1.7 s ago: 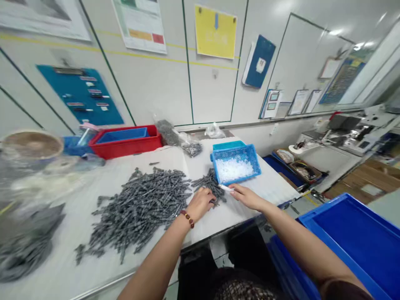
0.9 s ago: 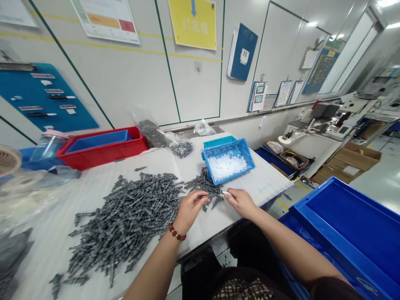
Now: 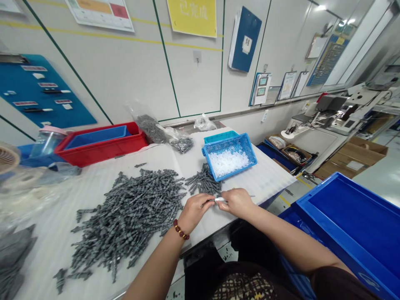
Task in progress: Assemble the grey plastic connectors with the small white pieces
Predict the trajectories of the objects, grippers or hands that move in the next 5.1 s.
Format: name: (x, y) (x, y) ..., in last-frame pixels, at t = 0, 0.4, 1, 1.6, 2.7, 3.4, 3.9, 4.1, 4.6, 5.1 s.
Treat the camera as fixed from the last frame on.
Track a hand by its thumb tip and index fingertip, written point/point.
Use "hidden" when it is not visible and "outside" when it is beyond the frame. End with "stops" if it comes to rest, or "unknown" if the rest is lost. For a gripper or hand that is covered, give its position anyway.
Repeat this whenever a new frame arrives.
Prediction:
thin metal rod tool with white rings: (221, 200) (222, 199) (223, 199) (227, 189) (219, 200) (219, 198) (220, 200) (221, 201) (225, 196) (226, 192)
grey plastic connector: hidden hidden hidden hidden (211, 200) (211, 199) (212, 200) (212, 201) (199, 196) hidden
left hand: (215, 200)/(216, 200) (213, 200)/(217, 199) (214, 200)/(218, 201) (176, 188)/(183, 182) (211, 199)/(214, 199) (209, 199)/(214, 197) (212, 201)/(215, 200) (212, 202)/(215, 201) (200, 195)/(203, 193) (196, 191)/(200, 192)
right hand: (216, 202)/(224, 200) (222, 201)/(226, 201) (218, 202)/(227, 201) (228, 191)/(231, 194) (220, 201)/(222, 202) (222, 201)/(221, 203) (221, 202)/(222, 205) (218, 203)/(224, 204) (221, 198)/(227, 200) (226, 194)/(226, 197)

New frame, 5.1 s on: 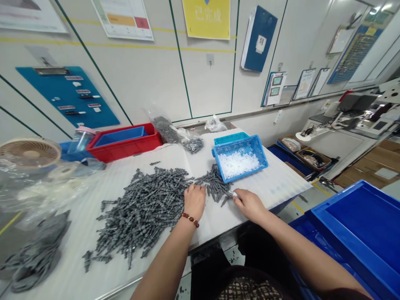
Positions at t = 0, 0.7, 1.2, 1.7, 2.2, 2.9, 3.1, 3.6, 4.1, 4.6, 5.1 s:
thin metal rod tool with white rings: (234, 194) (229, 198) (226, 203) (226, 203) (228, 204) (231, 197) (226, 199) (224, 197) (224, 201) (223, 204) (222, 206)
grey plastic connector: hidden hidden hidden hidden hidden hidden hidden (207, 192) (210, 197) (214, 203) (215, 205)
left hand: (205, 191)/(208, 192) (215, 197)/(218, 197) (220, 203)/(222, 203) (218, 202)/(223, 202) (219, 203)/(224, 204) (198, 189)/(202, 187) (203, 191)/(204, 194) (206, 191)/(208, 190) (212, 198)/(211, 197) (213, 204)/(215, 202) (217, 206)/(218, 205)
right hand: (234, 196)/(234, 199) (231, 200)/(232, 204) (223, 205)/(230, 206) (229, 206)/(228, 208) (224, 205)/(231, 206) (232, 200)/(231, 202) (227, 200)/(223, 199) (226, 199)/(221, 200) (226, 204)/(224, 207) (227, 208)/(226, 209) (220, 208)/(225, 208)

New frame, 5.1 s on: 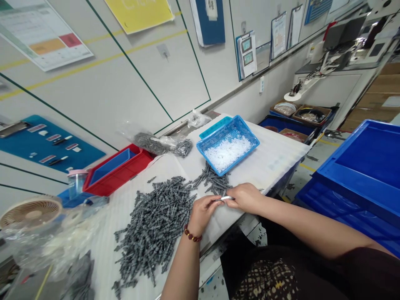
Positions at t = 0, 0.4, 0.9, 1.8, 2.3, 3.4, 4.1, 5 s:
thin metal rod tool with white rings: (227, 197) (225, 197) (226, 197) (233, 186) (227, 190) (227, 197) (229, 198) (232, 199)
grey plastic connector: hidden hidden hidden hidden (206, 186) (217, 199) (219, 200) (222, 202)
left hand: (220, 200)/(222, 199) (217, 199)/(221, 196) (217, 200)/(220, 197) (179, 194)/(183, 186) (205, 192)/(209, 182) (218, 199)/(220, 198) (220, 200)/(223, 198) (222, 202)/(225, 201)
right hand: (224, 200)/(230, 198) (230, 199)/(228, 200) (228, 199)/(230, 200) (235, 188)/(237, 188) (231, 191)/(229, 192) (232, 200)/(232, 201) (230, 200)/(233, 200) (227, 203)/(236, 199)

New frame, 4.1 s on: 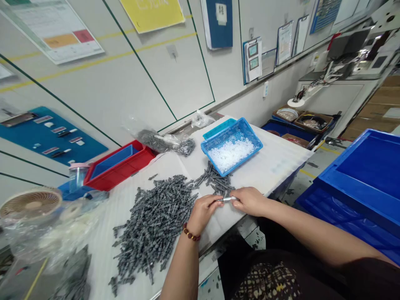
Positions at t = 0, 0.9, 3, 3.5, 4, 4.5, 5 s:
thin metal rod tool with white rings: (229, 199) (233, 201) hidden hidden (222, 198) (232, 191) (236, 190)
grey plastic connector: (220, 201) (223, 203) hidden hidden (208, 189) (212, 194) (212, 193)

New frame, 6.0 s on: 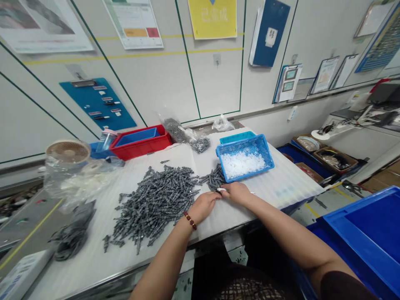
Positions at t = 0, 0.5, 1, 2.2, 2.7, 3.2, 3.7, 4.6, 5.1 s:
thin metal rod tool with white rings: (222, 190) (229, 200) (234, 199) (249, 201) (252, 202) (252, 203) (250, 206) (254, 219) (251, 223)
black plastic connector: hidden hidden hidden hidden hidden hidden (233, 210) (242, 220) (240, 224)
left hand: (214, 199)/(223, 198) (207, 198)/(216, 195) (205, 205)/(214, 202) (221, 219)/(229, 218) (223, 229)/(230, 229) (226, 208)/(226, 208) (232, 212)/(234, 209) (237, 222)/(241, 219) (238, 226)/(242, 223)
right hand: (221, 190)/(221, 189) (229, 202)/(232, 203) (234, 202)/(236, 203) (249, 203)/(251, 205) (250, 203)/(252, 206) (251, 204)/(249, 205) (249, 208)/(251, 215) (252, 220)/(254, 225) (251, 225)/(253, 228)

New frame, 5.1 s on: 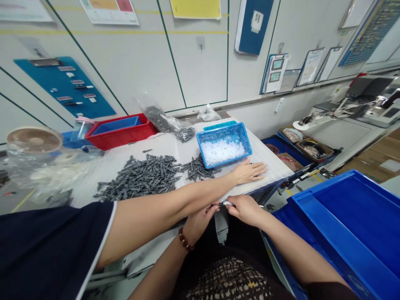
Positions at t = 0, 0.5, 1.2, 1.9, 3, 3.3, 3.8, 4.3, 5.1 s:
thin metal rod tool with white rings: (227, 203) (226, 205) (225, 206) (222, 206) (225, 202) (226, 199) (224, 195) (219, 203) (218, 206)
black plastic connector: (217, 204) (216, 206) (216, 206) (214, 207) (204, 205) (187, 200) (186, 201) stops
black plastic connector: hidden hidden hidden hidden hidden hidden (207, 193) (211, 204) (211, 207)
left hand: (215, 206)/(219, 204) (216, 203)/(219, 202) (217, 207)/(221, 205) (213, 207)/(218, 208) (203, 207)/(205, 205) (187, 200)/(189, 199) (203, 195)/(205, 194) (209, 203)/(213, 204) (210, 207)/(215, 206)
right hand: (227, 205)/(229, 208) (226, 207)/(228, 208) (222, 208)/(226, 210) (223, 209)/(225, 212) (222, 205)/(226, 208) (224, 200)/(227, 205) (224, 197)/(225, 202) (220, 205)/(222, 207) (221, 209)/(220, 211)

